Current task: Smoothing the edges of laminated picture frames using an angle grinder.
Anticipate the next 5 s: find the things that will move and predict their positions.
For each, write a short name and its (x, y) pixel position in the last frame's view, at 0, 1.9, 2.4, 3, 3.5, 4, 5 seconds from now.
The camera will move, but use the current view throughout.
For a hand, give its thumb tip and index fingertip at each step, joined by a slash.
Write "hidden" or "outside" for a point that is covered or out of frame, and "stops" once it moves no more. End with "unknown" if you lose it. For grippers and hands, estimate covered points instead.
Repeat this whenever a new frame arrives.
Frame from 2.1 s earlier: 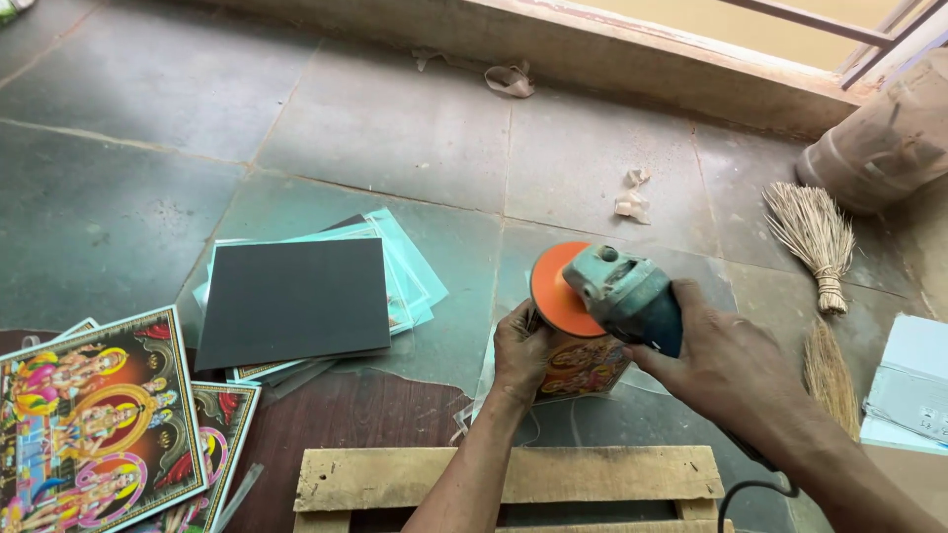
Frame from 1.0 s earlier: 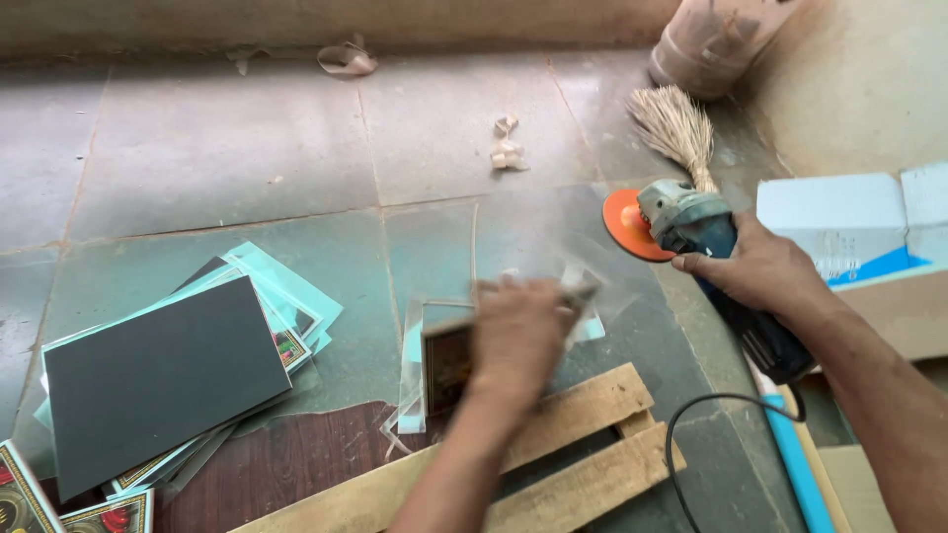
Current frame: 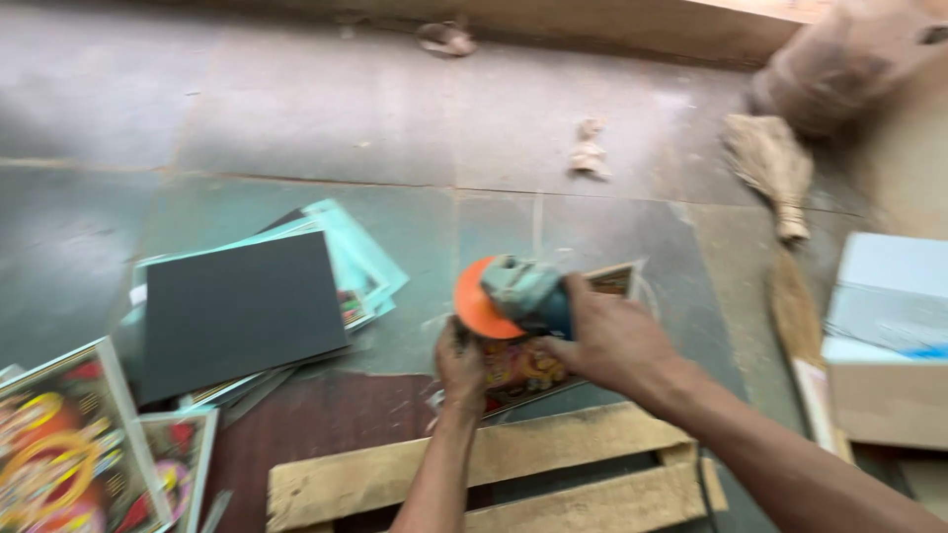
angle grinder with orange disc: (530, 298) hidden hidden (715, 304) (769, 311) (780, 279) (740, 306)
laminated deity picture frame: (536, 355) outside stops
laminated deity picture frame: (241, 314) (241, 314) (241, 314) (230, 327) (229, 197) (556, 357) (576, 379)
left hand: (478, 323)/(480, 310) outside (306, 394)/(319, 347) (347, 359)/(341, 350) (190, 125)/(189, 146) (493, 286)/(491, 289) (522, 309)/(533, 318)

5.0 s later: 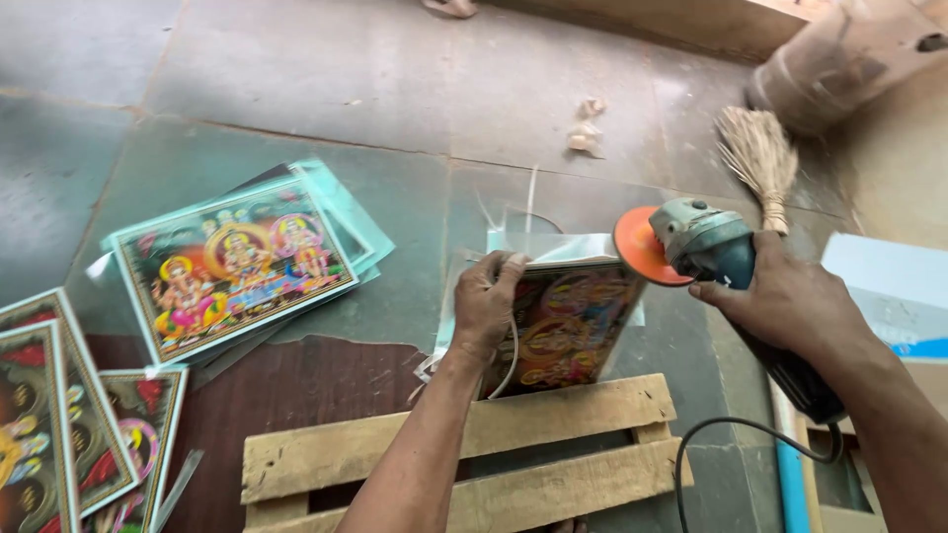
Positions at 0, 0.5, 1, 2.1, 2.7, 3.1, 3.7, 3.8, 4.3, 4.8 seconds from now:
angle grinder with orange disc: (718, 266) (845, 264) (861, 275) (627, 288) (769, 296) (820, 276) (727, 248) (674, 258) (566, 249) (684, 238)
laminated deity picture frame: (566, 326) (586, 334) (557, 340) (566, 347) (602, 341) (551, 364) (549, 292) (536, 296) (528, 306) (553, 286)
left hand: (522, 256)/(530, 266) (517, 264)/(498, 263) (651, 287)/(648, 304) (523, 312)/(520, 306) (521, 307)/(519, 332) (652, 325)/(649, 324) (512, 247)/(514, 236) (506, 249)/(510, 235) (500, 246)/(500, 236) (517, 250)/(510, 240)
right hand: (694, 295)/(757, 253) (814, 289)/(897, 247) (820, 294)/(889, 281) (616, 325)/(661, 279) (746, 315)/(813, 288) (790, 302)/(847, 290) (698, 286)/(766, 241) (654, 308)/(721, 242) (562, 305)/(609, 246) (662, 270)/(733, 226)

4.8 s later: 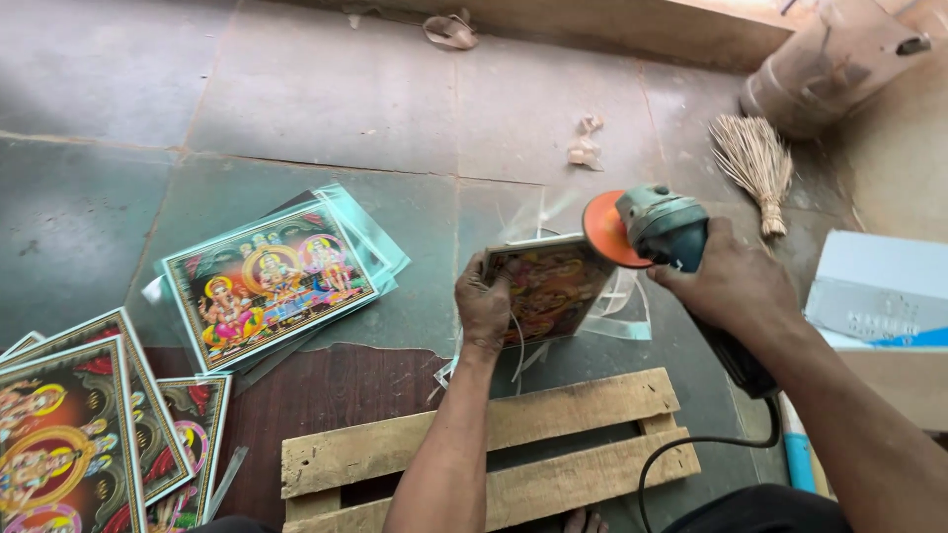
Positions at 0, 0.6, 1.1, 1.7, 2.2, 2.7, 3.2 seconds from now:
angle grinder with orange disc: (670, 244) (715, 248) (594, 233) (666, 238) (738, 229) (670, 224) (549, 239)
laminated deity picture frame: (551, 292) (561, 288) (552, 296) (558, 290) (584, 294) (544, 275) (520, 290)
left hand: (518, 261)/(512, 253) (519, 263)/(516, 253) (520, 267)/(517, 265) (525, 269)/(522, 264) (593, 266)/(583, 260) (488, 261)/(485, 258) (467, 273)/(464, 267)
right hand: (650, 273)/(714, 231) (689, 275)/(750, 237) (583, 271)/(629, 224) (645, 269)/(700, 230) (708, 249)/(766, 222) (651, 248)/(694, 223) (546, 273)/(579, 236)

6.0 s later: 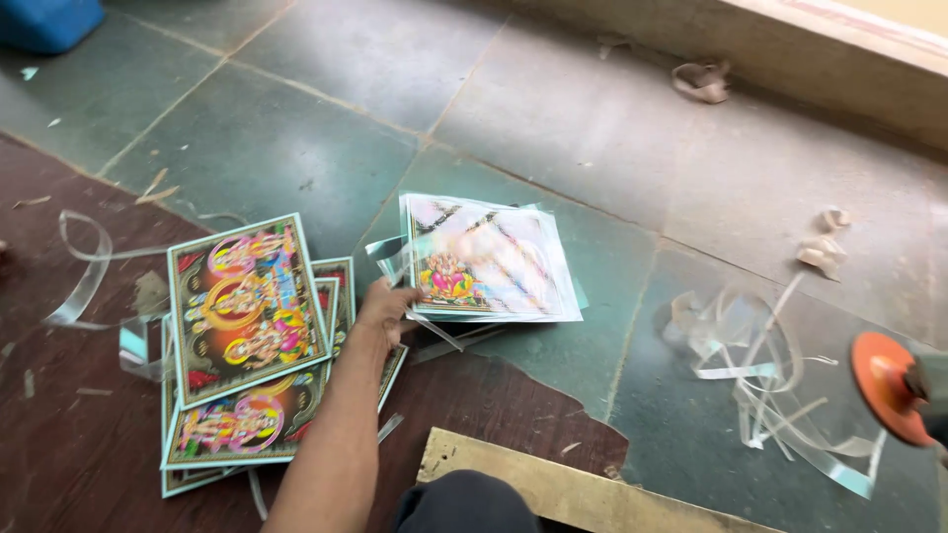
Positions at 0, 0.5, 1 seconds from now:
angle grinder with orange disc: (907, 388) outside outside
laminated deity picture frame: (489, 259) (595, 227) (560, 250)
left hand: (425, 291)/(418, 279) (572, 192)/(539, 208) (534, 283)/(522, 274)
right hand: (901, 408)/(904, 399) outside (933, 428)/outside

